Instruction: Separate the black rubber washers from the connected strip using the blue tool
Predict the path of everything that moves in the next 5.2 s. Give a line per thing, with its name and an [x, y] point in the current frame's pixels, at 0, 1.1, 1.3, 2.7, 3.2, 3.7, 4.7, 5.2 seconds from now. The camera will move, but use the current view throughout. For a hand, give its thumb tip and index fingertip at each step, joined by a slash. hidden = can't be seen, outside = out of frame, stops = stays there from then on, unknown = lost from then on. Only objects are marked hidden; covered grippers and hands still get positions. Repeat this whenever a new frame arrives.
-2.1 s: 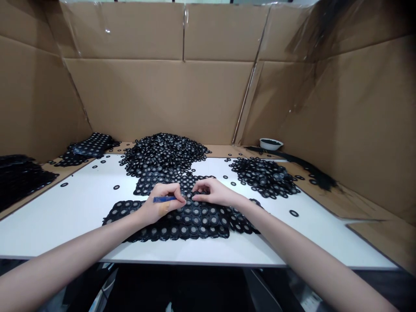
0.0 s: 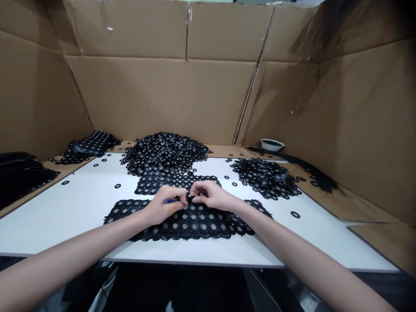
blue hand tool: [171, 200] [173, 202] [173, 202] [175, 206] [171, 207] [171, 209] stops
left hand: [187, 203]/[184, 210] [187, 202]/[185, 210] [188, 201]/[185, 209] [190, 207]/[187, 215] [190, 205]/[186, 215] [191, 211]/[187, 219] [193, 209]/[188, 219] [191, 215]/[185, 223]
right hand: [195, 200]/[193, 199] [193, 204]/[194, 199] [192, 208]/[194, 200] [198, 204]/[194, 201] [195, 214]/[197, 199] [196, 212]/[198, 195] [196, 218]/[188, 178] [197, 218]/[186, 180]

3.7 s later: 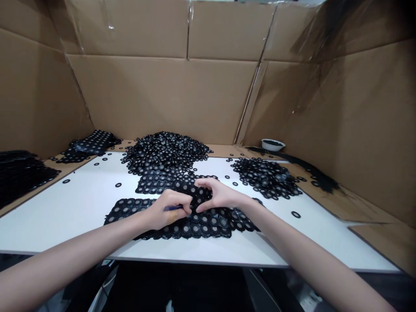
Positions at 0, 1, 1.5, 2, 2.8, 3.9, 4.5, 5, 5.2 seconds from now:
black rubber washer sheet: [196, 215] [196, 213] [195, 213] [196, 214] [199, 212] [198, 224] [198, 224] stops
left hand: [192, 210]/[188, 219] [194, 208]/[189, 219] [192, 215]/[185, 223] [195, 218]/[186, 226] [187, 206]/[179, 212] [189, 206]/[183, 213] [187, 210]/[184, 216] [189, 204]/[185, 212] [191, 204]/[186, 213]
right hand: [196, 212]/[199, 195] [197, 217]/[188, 178] [198, 218]/[187, 179] [198, 219]/[186, 180] [216, 225]/[193, 199] [195, 207]/[194, 204] [195, 208]/[193, 205] [194, 213]/[195, 202] [194, 213]/[196, 204]

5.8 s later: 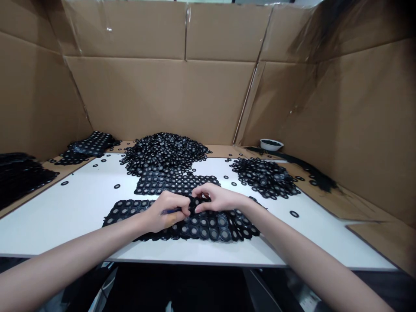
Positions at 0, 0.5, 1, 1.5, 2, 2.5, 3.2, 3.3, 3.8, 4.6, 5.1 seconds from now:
left hand: [189, 212]/[185, 221] [189, 214]/[182, 222] [191, 213]/[186, 223] [191, 208]/[186, 219] [190, 214]/[182, 223] [189, 216]/[180, 223] [192, 212]/[184, 223] [193, 211]/[185, 222] [193, 212]/[185, 222] [187, 222]/[177, 227] [188, 226]/[182, 232]
right hand: [194, 213]/[196, 206] [195, 214]/[195, 208] [195, 215]/[194, 208] [194, 218]/[204, 208] [195, 219]/[209, 203] [195, 219]/[203, 207] [194, 223]/[203, 205] [194, 224]/[202, 206] [195, 221]/[190, 199] [194, 225]/[192, 201] [195, 224]/[191, 201]

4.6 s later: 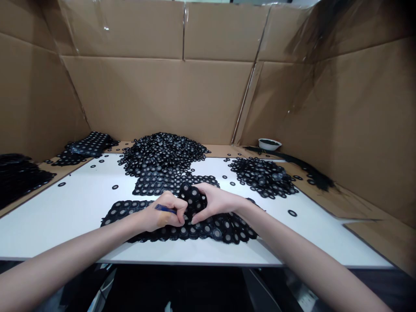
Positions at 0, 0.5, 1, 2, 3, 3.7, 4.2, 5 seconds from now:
blue hand tool: [166, 209] [170, 213] [166, 208] [172, 216] [165, 197] [165, 198] [168, 201] [161, 203]
left hand: [185, 222]/[176, 227] [186, 227]/[180, 232] [185, 217]/[179, 223] [192, 225]/[184, 231] [182, 201]/[179, 204] [181, 200]/[176, 205] [182, 203]/[177, 210] [182, 201]/[175, 210]
right hand: [193, 225]/[191, 202] [193, 225]/[189, 201] [191, 212]/[185, 186] [187, 195]/[180, 194] [187, 199]/[181, 193] [187, 201]/[181, 193] [188, 202]/[181, 195] [187, 206]/[182, 191]

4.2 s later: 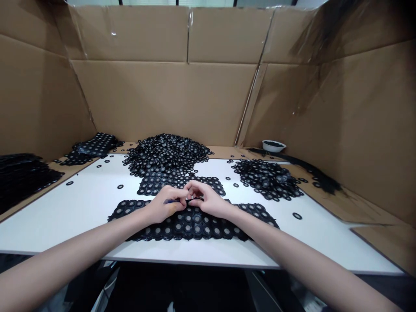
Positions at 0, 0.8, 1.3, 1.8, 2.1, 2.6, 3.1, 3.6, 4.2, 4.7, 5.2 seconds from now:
left hand: [185, 203]/[180, 210] [185, 201]/[179, 209] [186, 204]/[180, 212] [187, 206]/[180, 214] [187, 203]/[183, 211] [187, 205]/[179, 214] [187, 206]/[180, 215] [188, 209]/[179, 218] [188, 204]/[184, 214] [187, 210]/[184, 217] [186, 210]/[184, 218]
right hand: [192, 202]/[185, 195] [190, 206]/[186, 191] [191, 206]/[185, 192] [191, 207]/[185, 193] [189, 215]/[185, 189] [190, 209]/[186, 184] [190, 211]/[185, 186] [190, 213]/[185, 189] [189, 215]/[185, 191] [191, 211]/[187, 190] [191, 211]/[187, 191]

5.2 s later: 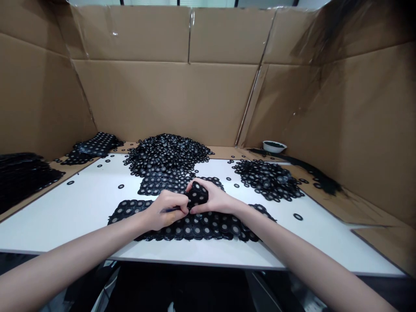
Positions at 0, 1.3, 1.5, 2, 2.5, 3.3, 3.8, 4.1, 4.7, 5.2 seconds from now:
blue hand tool: [171, 209] [170, 207] [164, 197] [166, 194] [168, 196] [171, 200] [169, 200] [166, 199] [169, 201] [171, 204]
left hand: [188, 211]/[185, 219] [189, 214]/[184, 219] [184, 209]/[177, 209] [183, 199]/[180, 201] [184, 201]/[180, 204] [184, 204]/[181, 209] [187, 201]/[184, 205] [185, 202]/[179, 207] [187, 206]/[181, 211] [187, 209]/[182, 215]

